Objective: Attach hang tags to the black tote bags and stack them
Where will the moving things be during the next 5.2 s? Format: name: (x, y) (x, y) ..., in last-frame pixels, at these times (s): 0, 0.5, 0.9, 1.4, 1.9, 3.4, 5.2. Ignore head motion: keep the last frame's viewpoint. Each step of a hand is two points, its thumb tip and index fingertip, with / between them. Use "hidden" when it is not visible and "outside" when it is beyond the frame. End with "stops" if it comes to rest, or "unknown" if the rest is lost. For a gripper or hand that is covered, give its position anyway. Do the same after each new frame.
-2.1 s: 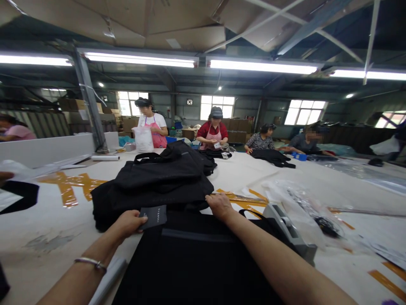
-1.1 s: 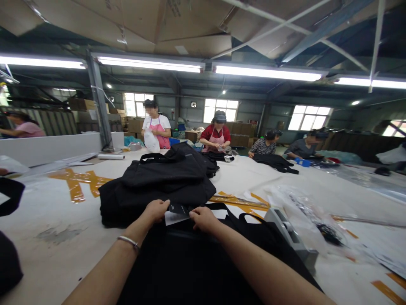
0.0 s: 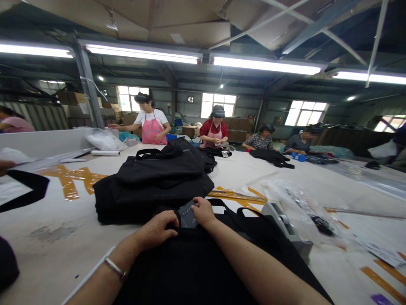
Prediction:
black tote bag: (206, 264) (207, 264) (211, 263) (218, 264) (216, 265) (217, 257) (210, 269)
left hand: (174, 234)/(176, 230) (178, 225)/(178, 228) (190, 219)/(191, 206) (192, 223)/(193, 211) (190, 225)/(192, 213) (189, 228)/(195, 224) unknown
right hand: (193, 207)/(192, 201) (197, 222)/(197, 216) (194, 232)/(194, 231) (232, 218)/(236, 212) (232, 217)/(232, 214) (220, 202)/(219, 193) outside/(261, 304)

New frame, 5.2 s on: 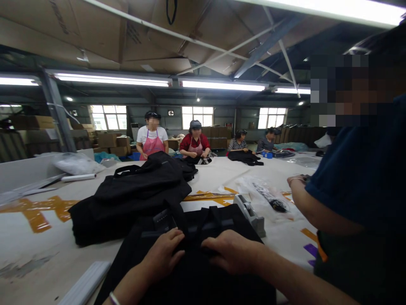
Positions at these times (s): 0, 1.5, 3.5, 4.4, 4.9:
black tote bag: (190, 263) (190, 249) stops
black tote bag: (140, 185) (140, 185) (141, 174) (153, 157) (182, 210)
right hand: (214, 265)/(206, 255) (194, 230)/(198, 217) (196, 229)/(197, 220) (205, 207)/(202, 204) (247, 204)/(236, 204)

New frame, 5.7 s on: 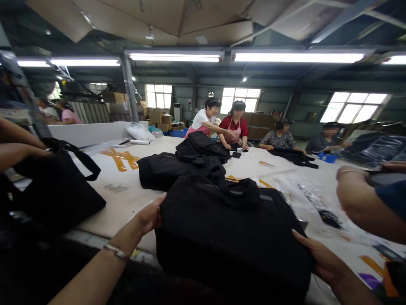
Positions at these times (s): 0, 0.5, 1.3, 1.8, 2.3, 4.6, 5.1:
black tote bag: (232, 236) (229, 227) (234, 229) (226, 222) (225, 222) (229, 198) (222, 194)
left hand: (169, 196)/(174, 206) (176, 209)/(174, 208) (206, 200)/(201, 187) (210, 219)/(209, 200) (227, 209)/(246, 195) unknown
right hand: (286, 234)/(280, 234) (297, 232)/(294, 225) (279, 207)/(283, 193) (259, 227)/(264, 212) (261, 227)/(267, 211) (251, 201)/(238, 197) (247, 152)/(246, 156)

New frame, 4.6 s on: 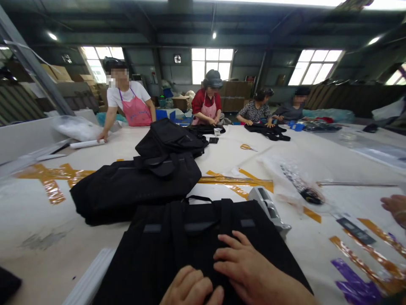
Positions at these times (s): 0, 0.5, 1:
black tote bag: (203, 252) (192, 254) (200, 241)
right hand: (234, 283)/(213, 277) (222, 173)/(221, 176) (213, 171)/(213, 174)

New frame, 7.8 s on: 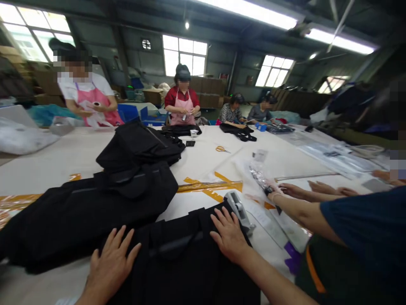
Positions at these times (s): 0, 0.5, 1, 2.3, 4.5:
black tote bag: (184, 263) (184, 263) (197, 236) (216, 223) (221, 208)
right hand: (212, 234)/(209, 217) (212, 231)/(211, 216) (229, 215)/(231, 210) (236, 214)/(235, 208) (240, 152)/(240, 153)

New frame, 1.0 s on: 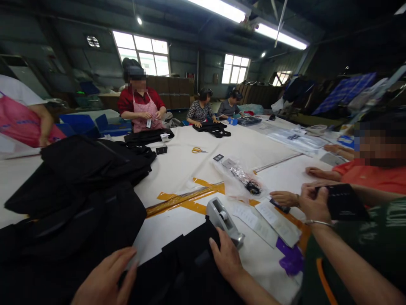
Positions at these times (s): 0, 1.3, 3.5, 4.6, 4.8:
black tote bag: (181, 275) (202, 247) (205, 226) outside outside
left hand: (150, 259)/(152, 246) (207, 241)/(208, 227) (203, 216)/(205, 216) outside unknown
right hand: (214, 238)/(216, 228) (221, 236)/(219, 227) (216, 152)/(216, 153) (72, 276)/(85, 282) outside

